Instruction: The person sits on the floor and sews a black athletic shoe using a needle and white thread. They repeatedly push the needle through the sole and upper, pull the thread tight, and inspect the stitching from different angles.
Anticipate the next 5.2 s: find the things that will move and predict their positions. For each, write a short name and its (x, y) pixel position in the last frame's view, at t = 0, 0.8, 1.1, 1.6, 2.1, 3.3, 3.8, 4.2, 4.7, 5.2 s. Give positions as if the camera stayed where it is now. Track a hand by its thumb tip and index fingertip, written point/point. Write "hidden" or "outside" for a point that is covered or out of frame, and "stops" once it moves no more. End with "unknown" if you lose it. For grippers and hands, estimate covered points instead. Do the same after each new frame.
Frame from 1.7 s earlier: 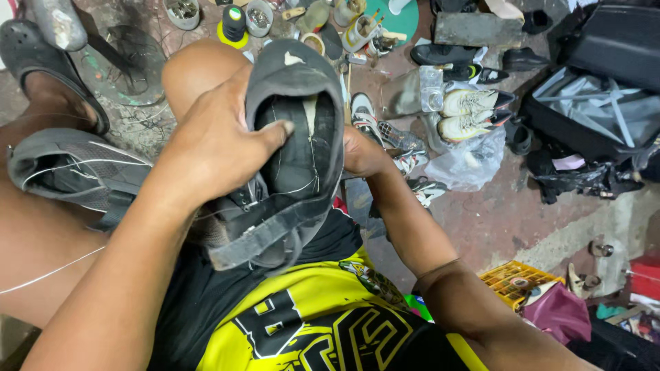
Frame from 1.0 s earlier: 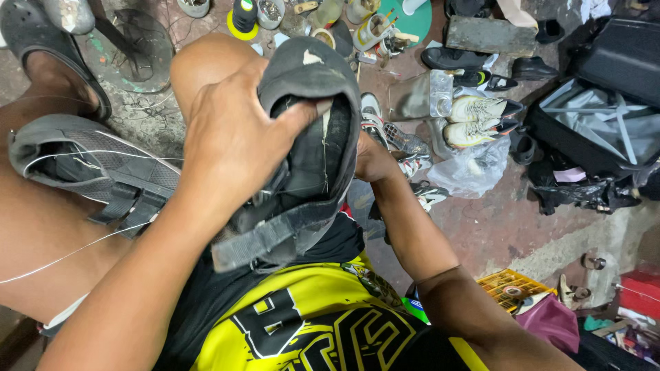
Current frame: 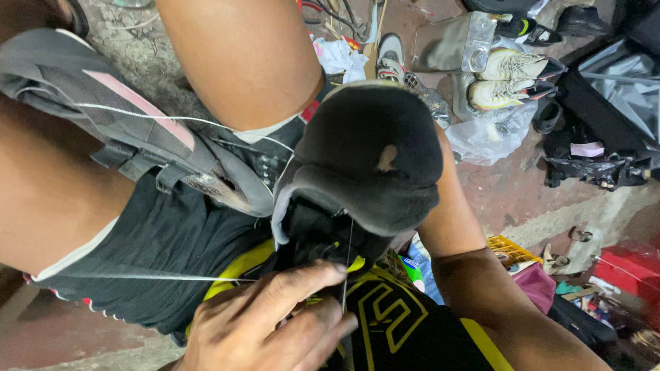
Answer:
black athletic shoe with pink swoosh: (351, 180) (184, 213) (139, 250) (113, 229) (96, 212) (96, 220) (85, 230) (85, 223) (81, 233) (90, 219)
white thread: (175, 277) hidden hidden hidden hidden hidden hidden (236, 216) (237, 225) (243, 213)
left hand: (343, 320)/(326, 310) (208, 272)/(199, 287) (201, 280)/(194, 265) (211, 257)/(197, 242) (82, 278)/(88, 266) (107, 269)/(138, 257) (193, 273)/(180, 249) (186, 272)/(170, 236) (161, 288)/(130, 249) (223, 275)/(197, 266)
right hand: (358, 155)/(350, 133) (327, 212)/(316, 215) (296, 229)/(276, 229) (281, 225)/(258, 215) (279, 219)/(255, 210) (279, 218)/(258, 218) (277, 221)/(245, 212) (285, 228)/(255, 211) (258, 223)/(294, 181) (281, 219)/(315, 189)

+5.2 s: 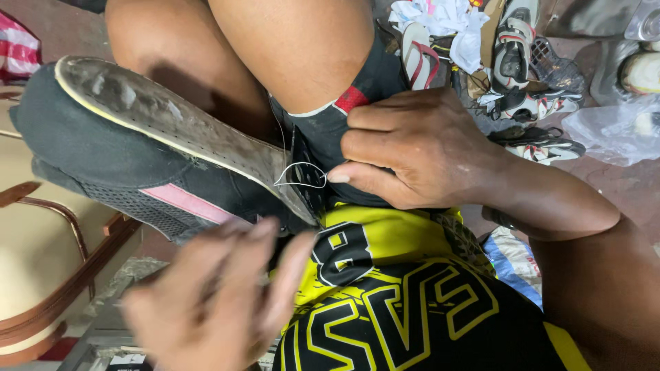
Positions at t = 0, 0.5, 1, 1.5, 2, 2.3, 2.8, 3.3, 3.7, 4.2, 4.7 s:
black athletic shoe with pink swoosh: (165, 155) (163, 149) (159, 149) (155, 140) (172, 145) (168, 140) (165, 138) (159, 206) stops
sewing awl needle: (305, 177) (305, 169) (373, 159) (284, 160) (287, 151) (288, 145) (262, 165) (239, 182) (217, 155) (225, 170) (231, 146)
white thread: (301, 175) (259, 194) (246, 203) (239, 194) (240, 199) (239, 197) (234, 191) (205, 256) (173, 221) (180, 221) (184, 217)
left hand: (271, 227)/(249, 214) (232, 219)/(214, 219) (202, 246)/(179, 212) (213, 218)/(150, 187) (226, 215)/(171, 180) (226, 212)/(167, 178) (216, 218)/(161, 187) (187, 267)/(129, 225) (185, 237)/(127, 201) (189, 235)/(129, 198) (194, 229)/(135, 192)
right hand: (332, 186)/(371, 160) (303, 169)/(283, 149) (351, 183)/(347, 187) (292, 148)/(284, 137) (290, 143)/(284, 129) (291, 145)/(291, 132) (283, 135)/(286, 130) (259, 195)/(260, 181) (228, 169)/(231, 163) (239, 167)/(230, 163) (243, 165)/(232, 160)

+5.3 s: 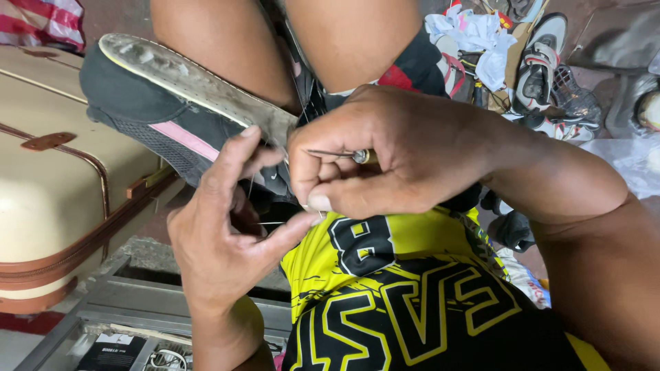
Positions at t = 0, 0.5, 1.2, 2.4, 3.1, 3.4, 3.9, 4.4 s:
black athletic shoe with pink swoosh: (191, 115) (191, 115) (191, 115) (215, 131) (216, 126) (218, 118) (223, 130) (223, 132)
sewing awl needle: (353, 156) (369, 153) hidden (346, 152) (344, 143) (343, 144) (337, 136) (406, 82)
white thread: (309, 211) (317, 202) (341, 103) (344, 101) (347, 95) (352, 96) (325, 145) (340, 130)
left hand: (314, 209)/(240, 133) (339, 207)/(250, 116) (360, 217)/(239, 103) (219, 162)/(217, 161) (239, 166)/(239, 149) (244, 154)/(244, 153) (206, 155)/(209, 141) (195, 158)/(213, 163)
right hand: (323, 204)/(325, 202) (328, 195)/(333, 174) (582, 43)/(584, 11) (310, 197)/(308, 126) (307, 196)/(285, 98) (310, 195)/(290, 98) (327, 175)/(312, 110) (377, 100)/(387, 119)

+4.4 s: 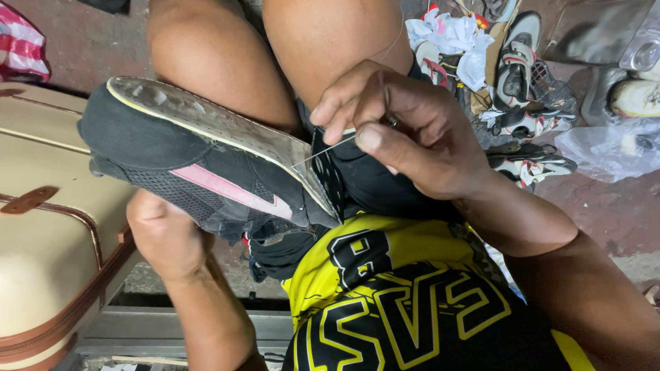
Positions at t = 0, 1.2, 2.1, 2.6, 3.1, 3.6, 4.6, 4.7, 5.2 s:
black athletic shoe with pink swoosh: (206, 163) (215, 158) (391, 100) (489, 164) (511, 167) (522, 153) (528, 174) (528, 188) (538, 191)
sewing awl needle: (388, 111) (249, 63) hidden hidden hidden hidden hidden hidden hidden
white thread: (325, 150) (358, 55) (225, 180) stops
left hand: (180, 192)/(199, 194) (263, 200)/(234, 151) (356, 239)/(340, 196) (304, 179)/(323, 153) (477, 255)/(467, 123) (462, 149)/(487, 78) (466, 160)/(489, 92) (452, 193)/(488, 82) (433, 244)/(476, 103)
right hand: (362, 131)/(372, 146) (212, 84)/(251, 109) (463, 72)/(387, 56) (503, 107)/(445, 99) (507, 122)/(457, 116) (569, 176)/outside (540, 177)/(609, 85) (530, 170)/(606, 90) (546, 150)/(619, 103)

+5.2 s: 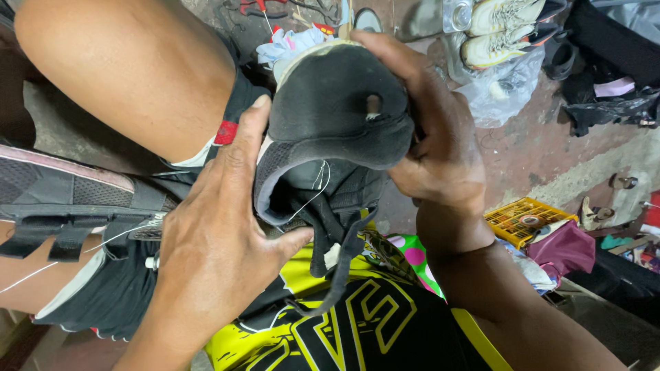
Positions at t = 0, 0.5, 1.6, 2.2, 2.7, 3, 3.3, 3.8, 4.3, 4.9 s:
black athletic shoe with pink swoosh: (330, 155) (332, 160) (323, 163) (328, 154) (330, 136) (324, 141) (317, 137) (317, 120) (323, 120) (319, 159)
sewing awl needle: hidden hidden hidden hidden hidden hidden hidden (398, 47) (399, 44) (406, 71)
left hand: (311, 238)/(252, 92) (269, 251)/(221, 163) (339, 292)/(340, 276) (351, 275)/(345, 269) (369, 281)/(327, 244) (279, 199)/(235, 139) (278, 158)/(238, 119) (309, 121)/(236, 40) (316, 63)/(302, 36) (294, 89)/(312, 61)
right hand: (349, 111)/(373, 46) (366, 125)/(390, 58) (372, 122)/(381, 78) (372, 117)/(379, 72) (380, 123)/(380, 38) (376, 124)/(371, 34) (376, 113)/(375, 30) (371, 86)/(356, 49) (367, 73)/(350, 42) (400, 91)/(359, 79)

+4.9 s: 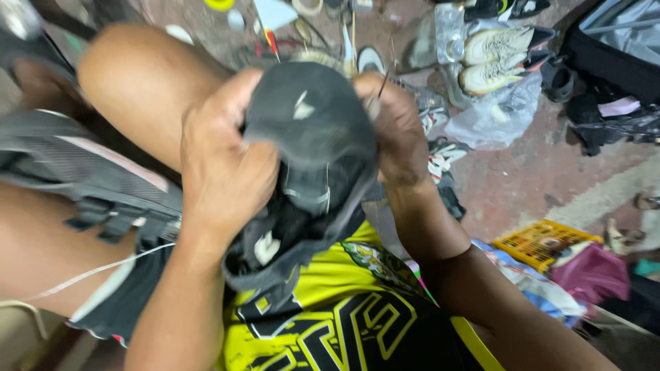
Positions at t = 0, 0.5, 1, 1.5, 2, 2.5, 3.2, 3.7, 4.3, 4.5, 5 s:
black athletic shoe with pink swoosh: (307, 170) (296, 170) (319, 199) (318, 201) (326, 196) (341, 217) (358, 255) (332, 260) (339, 209) (357, 193) (349, 200)
sewing awl needle: (379, 93) (364, 91) (385, 113) hidden hidden hidden hidden hidden hidden hidden hidden
white thread: (108, 267) (108, 267) (108, 267) (108, 267) (108, 267) (108, 267) (108, 267) (108, 267) (108, 267) (108, 267) (168, 263)
left hand: (280, 112)/(294, 89) (289, 111)/(282, 96) (258, 207)/(264, 150) (281, 230)/(255, 167) (274, 221)/(261, 184) (270, 280)/(244, 198) (288, 359)/(230, 269) (276, 351)/(214, 285) (283, 319)/(263, 301) (277, 302)/(269, 293) (326, 259)/(309, 218)
right hand: (374, 109)/(342, 101) (364, 100)/(329, 108) (403, 137)/(343, 128) (363, 140)/(339, 138) (311, 155)/(297, 138) (323, 199)/(312, 165) (339, 242)/(327, 202) (310, 238)/(295, 202) (324, 176)/(309, 159) (322, 154)/(309, 144) (322, 138)/(308, 131)

